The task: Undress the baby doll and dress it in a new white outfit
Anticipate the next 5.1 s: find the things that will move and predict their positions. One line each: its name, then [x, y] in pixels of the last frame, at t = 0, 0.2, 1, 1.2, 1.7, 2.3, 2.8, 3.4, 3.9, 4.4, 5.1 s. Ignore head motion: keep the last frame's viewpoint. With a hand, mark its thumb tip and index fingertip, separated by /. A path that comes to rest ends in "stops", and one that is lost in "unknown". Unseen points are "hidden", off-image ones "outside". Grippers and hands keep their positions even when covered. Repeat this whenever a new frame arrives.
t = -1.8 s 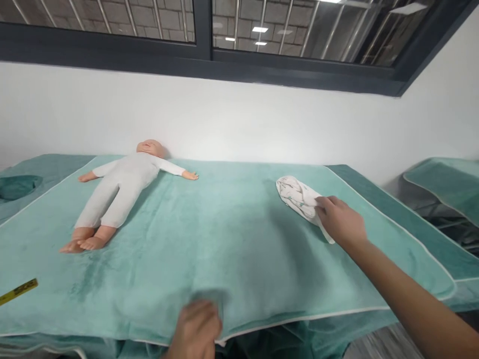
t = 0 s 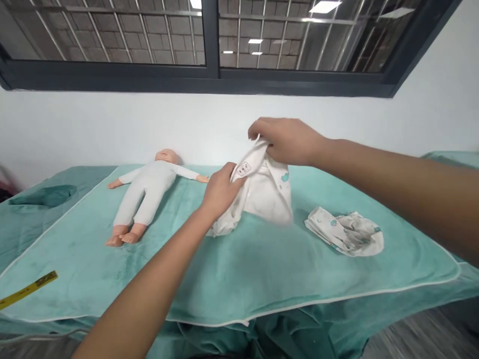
white patterned baby shirt: [258, 189] [248, 201] [231, 202] [233, 197] [233, 200] [240, 225] [238, 229] [238, 209] [239, 211] [240, 209] [244, 209]
left hand: [242, 177]/[239, 175] [237, 175]/[233, 173] [200, 176]/[216, 171] [191, 176]/[210, 165] [188, 180]/[197, 175] [196, 202]/[197, 194] [225, 216]/[224, 209] [224, 200]/[222, 185] [227, 196]/[222, 190] [233, 204]/[229, 197] [240, 218]/[237, 208]
right hand: [269, 148]/[253, 142] [255, 176]/[246, 170] [240, 170]/[233, 169] [254, 167]/[242, 165] [271, 170]/[261, 168] [282, 195]/[273, 193] [247, 213]/[248, 207] [249, 198]/[252, 183] [247, 194]/[251, 188] [244, 212]/[246, 201] [289, 199]/[290, 197]

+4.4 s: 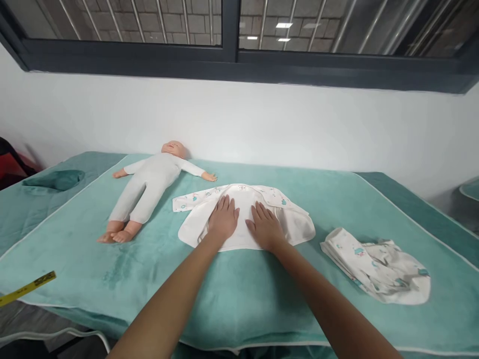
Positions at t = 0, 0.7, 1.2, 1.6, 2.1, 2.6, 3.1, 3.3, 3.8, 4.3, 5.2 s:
left hand: [238, 211]/[233, 200] [242, 228]/[241, 215] stops
right hand: [249, 222]/[252, 208] [303, 213]/[304, 210] [309, 187]/[309, 187] [295, 186]/[299, 178] [298, 196]/[301, 193] [310, 190]/[311, 191] [310, 187]/[312, 192] [314, 188]/[314, 190] [277, 200]/[272, 193] [292, 192]/[295, 189] [306, 191]/[306, 185]

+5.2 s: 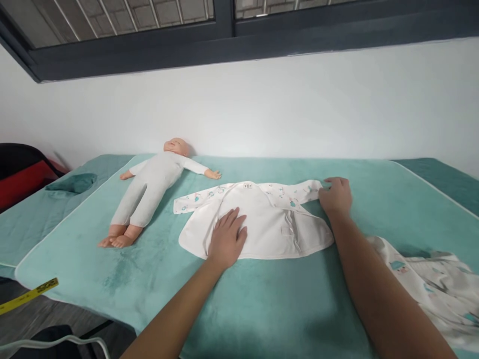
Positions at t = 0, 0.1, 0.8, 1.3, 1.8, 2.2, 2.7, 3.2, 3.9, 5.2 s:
white patterned baby shirt: [255, 219] [255, 220] [262, 215] [264, 212] [245, 216] [245, 218] [246, 219] [242, 221] [242, 220] [253, 214]
left hand: [243, 229]/[246, 219] [243, 229]/[246, 219] [241, 229]/[244, 219] [235, 231]/[239, 226] [242, 245]/[246, 248] [284, 261]/[283, 251] [293, 266]/[292, 268] [183, 218]/[192, 202] [179, 207]/[190, 194] [247, 222]/[245, 207]
right hand: [325, 187]/[325, 181] [322, 188]/[320, 180] [235, 205]/[229, 203] [221, 202]/[222, 200] [248, 201]/[252, 188] [248, 201]/[252, 188] [250, 200]/[252, 189] [258, 199]/[253, 191] [258, 198]/[253, 190] [251, 209]/[252, 196]

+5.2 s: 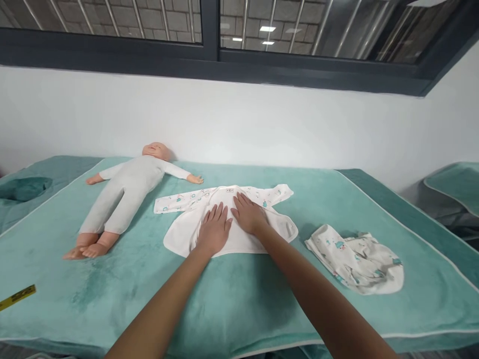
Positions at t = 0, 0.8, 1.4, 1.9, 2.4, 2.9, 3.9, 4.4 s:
white patterned baby shirt: [232, 221] [232, 221] [232, 221] [232, 221] [232, 221] [232, 221] [232, 221] [216, 229]
baby doll: [135, 179] [135, 179] [135, 179] [139, 176] [137, 173] [192, 179] [240, 202] [245, 205]
left hand: [230, 221]/[228, 208] [231, 243]/[231, 228] [117, 197]/[111, 194] [120, 178]/[135, 191] [117, 177]/[133, 180] [171, 187]/[183, 187] [220, 216]/[224, 211] [193, 201]/[192, 203]
right hand: [233, 210]/[234, 198] [307, 258]/[298, 245] [193, 201]/[193, 197] [136, 162]/[157, 159] unknown

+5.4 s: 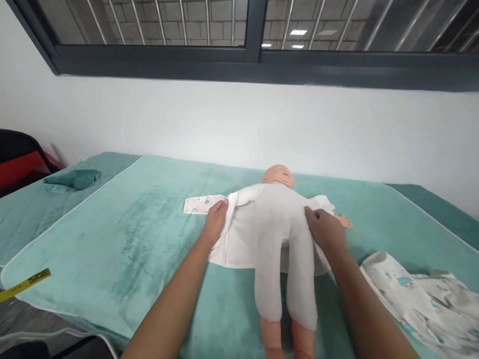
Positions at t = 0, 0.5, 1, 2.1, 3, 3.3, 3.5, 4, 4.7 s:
white patterned baby shirt: [239, 235] [235, 236] [234, 234] [242, 209] [257, 223] [257, 223] [258, 224] [260, 223] [290, 247]
baby doll: [282, 217] [279, 216] [279, 212] [268, 214] [268, 221] [268, 220] [267, 221] [268, 219] [252, 218]
left hand: [229, 200]/[224, 214] [230, 201]/[224, 214] [231, 202]/[231, 212] [249, 225]/[240, 233] [238, 269]/[245, 250] [240, 264]/[244, 265] [244, 275]/[246, 278] [247, 242]/[248, 249] [296, 201]/[302, 199]
right hand: [306, 209]/[305, 221] [303, 205]/[301, 222] [299, 206]/[289, 207] [288, 211]/[282, 207] [287, 212]/[284, 207] [288, 211]/[285, 206] [288, 211]/[284, 206] [288, 215]/[281, 205] [289, 225]/[282, 211]

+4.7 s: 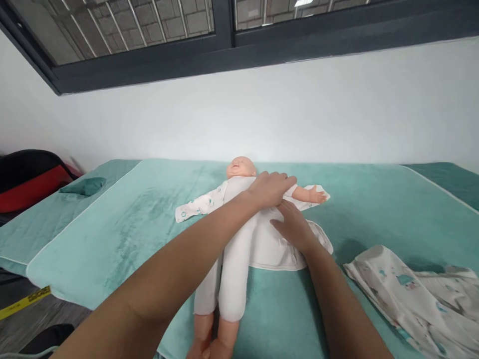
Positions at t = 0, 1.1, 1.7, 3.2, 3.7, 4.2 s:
white patterned baby shirt: [271, 242] [280, 233] [243, 214] [232, 221] [235, 221] [237, 222]
baby doll: [234, 214] [235, 212] [237, 230] stops
left hand: [279, 194]/[286, 191] [286, 199]/[282, 187] [231, 180]/[232, 179] [206, 241]/[205, 246] [211, 244]/[205, 245] [200, 233]/[200, 238]
right hand: [273, 220]/[266, 205] [296, 211]/[290, 189] [282, 236]/[262, 214] [266, 272]/[268, 267] [276, 260]/[272, 253] [291, 263]/[288, 249]

